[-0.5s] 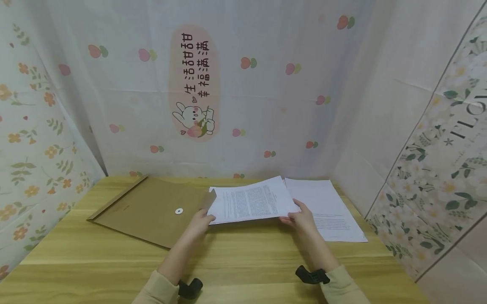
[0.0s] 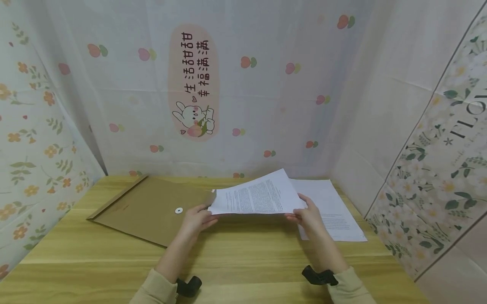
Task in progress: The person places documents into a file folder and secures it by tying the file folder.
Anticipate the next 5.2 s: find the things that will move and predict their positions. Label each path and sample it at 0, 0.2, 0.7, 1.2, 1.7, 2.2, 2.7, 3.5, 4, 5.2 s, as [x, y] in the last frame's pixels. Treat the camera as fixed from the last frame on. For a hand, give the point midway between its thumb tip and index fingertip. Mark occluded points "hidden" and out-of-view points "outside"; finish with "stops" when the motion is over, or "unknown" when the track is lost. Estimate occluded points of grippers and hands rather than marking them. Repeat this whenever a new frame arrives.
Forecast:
white document with dense printed text: [256, 196] [258, 194] [261, 187] [255, 171] [226, 177] [233, 213] [239, 219] [251, 183] [244, 215] [248, 212]
left hand: [212, 210] [212, 208] [217, 202] [214, 194] [213, 195] [211, 206] [213, 203] [227, 201] [208, 210] [196, 216]
right hand: [300, 203] [303, 200] [312, 192] [307, 188] [271, 205] [285, 201] [272, 219] [274, 206] [295, 205] [291, 222]

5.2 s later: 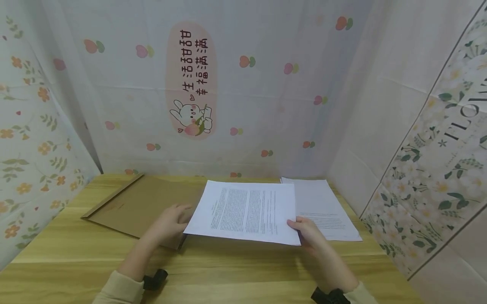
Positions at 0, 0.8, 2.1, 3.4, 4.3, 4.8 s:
white document with dense printed text: [245, 211] [248, 221] [227, 217] [210, 219] [200, 208] [200, 211]
left hand: [193, 215] [187, 223] [193, 231] [195, 231] stops
right hand: [288, 221] [290, 226] [264, 224] [228, 224] [202, 216] [208, 219]

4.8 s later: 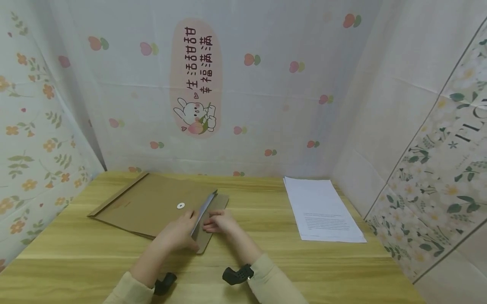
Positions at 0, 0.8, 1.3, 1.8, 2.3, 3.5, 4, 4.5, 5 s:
white document with mostly blank top page: [320, 208] [320, 208] [320, 208] [320, 208] [317, 207] [310, 209] [308, 194] [303, 190] [290, 176]
left hand: [201, 230] [237, 217] [265, 212] [278, 209] [281, 207] [292, 218] [283, 203] [268, 193] [272, 197]
right hand: [211, 218] [282, 206] [338, 204] [356, 212] [356, 214] [340, 217] [336, 201] [326, 196] [309, 190]

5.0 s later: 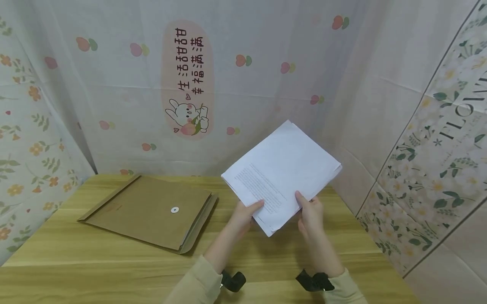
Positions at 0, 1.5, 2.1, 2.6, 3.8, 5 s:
white document with mostly blank top page: [282, 176] [244, 211] [247, 212] [248, 216] [245, 223] [223, 226]
brown kraft file folder: [149, 211] [149, 211] [149, 211] [149, 211] [149, 209] [159, 211]
left hand: [265, 197] [206, 202] [199, 199] [195, 220] [191, 232] [199, 236]
right hand: [302, 190] [288, 210] [290, 212] [291, 216] [288, 223] [260, 227]

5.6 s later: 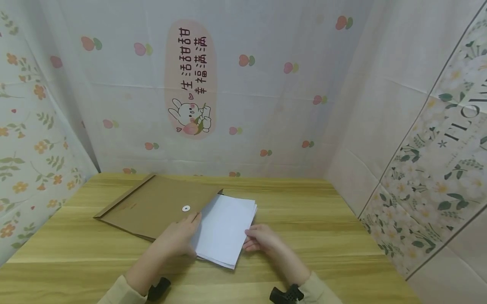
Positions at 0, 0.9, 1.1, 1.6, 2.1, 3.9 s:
white document with mostly blank top page: [220, 228] [207, 218] [206, 216] [206, 215] [207, 219] hidden
left hand: [200, 236] [201, 235] [200, 235] [201, 235] [205, 240] [112, 201]
right hand: [245, 235] [212, 221] [208, 220] [203, 219] [218, 216] [217, 232]

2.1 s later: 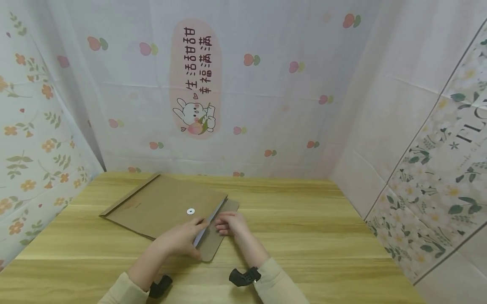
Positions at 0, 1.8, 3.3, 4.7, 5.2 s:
brown kraft file folder: [167, 210] [167, 214] [178, 213] [236, 193] [239, 195]
left hand: [209, 240] [117, 200] [124, 216] [186, 209] [194, 203]
right hand: [222, 217] [221, 233] [232, 229] [262, 204] [268, 203]

